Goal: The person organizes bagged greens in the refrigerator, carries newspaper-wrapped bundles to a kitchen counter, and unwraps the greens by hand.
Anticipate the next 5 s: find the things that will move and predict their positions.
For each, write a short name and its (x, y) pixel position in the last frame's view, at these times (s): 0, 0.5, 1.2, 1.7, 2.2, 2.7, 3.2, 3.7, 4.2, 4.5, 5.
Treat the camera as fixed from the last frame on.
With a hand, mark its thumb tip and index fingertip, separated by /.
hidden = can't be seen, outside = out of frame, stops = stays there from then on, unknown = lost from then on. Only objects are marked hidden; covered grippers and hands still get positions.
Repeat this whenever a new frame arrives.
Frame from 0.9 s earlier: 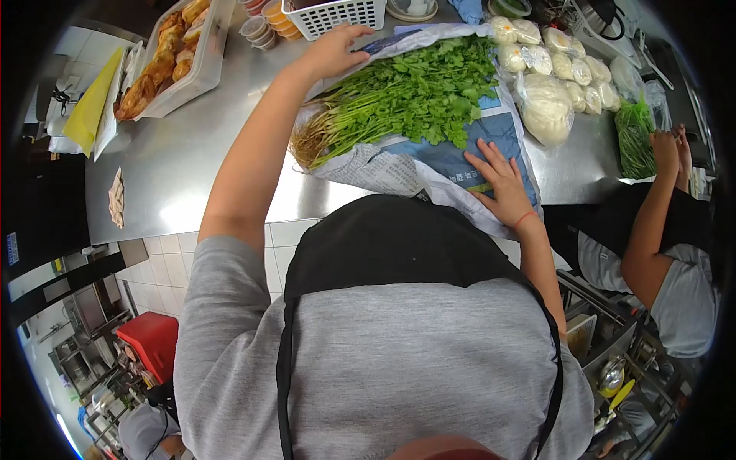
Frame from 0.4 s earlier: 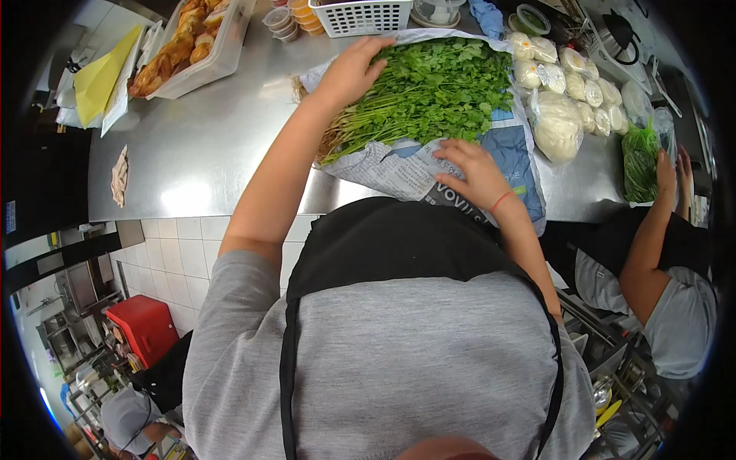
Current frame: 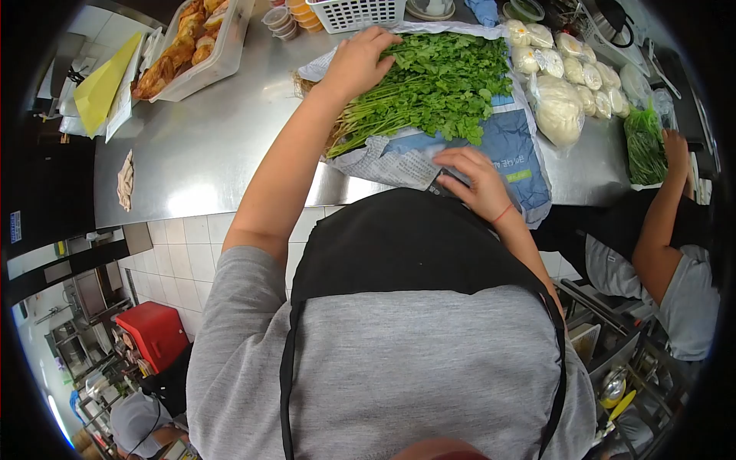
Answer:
cilantro sprig: hidden hidden hidden hidden hidden hidden (425, 62) (400, 17) (409, 29) (404, 51) (403, 53)
left hand: (389, 58)/(396, 39) (395, 57)/(396, 41) (396, 72)/(398, 58) (393, 101)/(407, 79) (407, 79)/(405, 64) (393, 74)/(390, 54) (400, 71)/(399, 62) (378, 43)/(382, 43) (383, 49)/(389, 48) (394, 59)/(398, 52) (385, 62)/(384, 56)
right hand: (446, 176)/(440, 159) (448, 132)/(442, 121) (428, 47)/(426, 32) (466, 53)/(463, 34) (452, 117)/(449, 98) (448, 102)/(441, 79) (474, 66)/(479, 39) (462, 101)/(465, 77) (452, 92)/(453, 74) (418, 56)/(416, 50) (418, 51)/(414, 41)

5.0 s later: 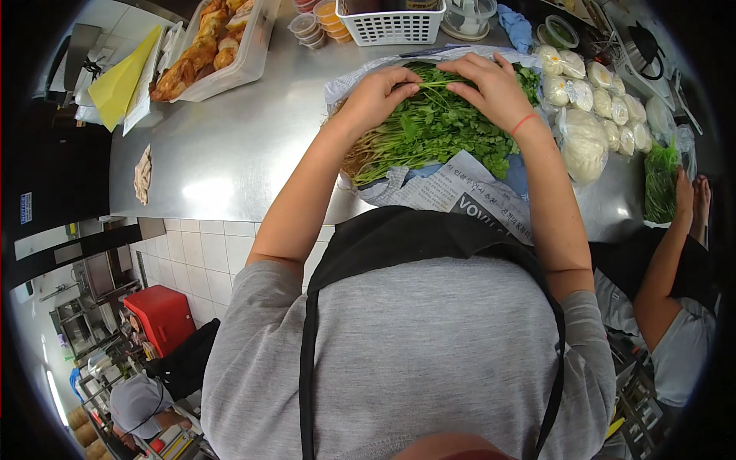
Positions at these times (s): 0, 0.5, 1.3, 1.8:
cilantro sprig: (437, 83) (422, 73) hidden hidden
left hand: (417, 90)/(417, 83) (420, 79)/(416, 77) (416, 68)/(413, 74) (412, 58)/(413, 67)
right hand: (453, 84)/(449, 72) (431, 76)/(432, 72) (436, 69)/(431, 68) (422, 53)/(426, 50)

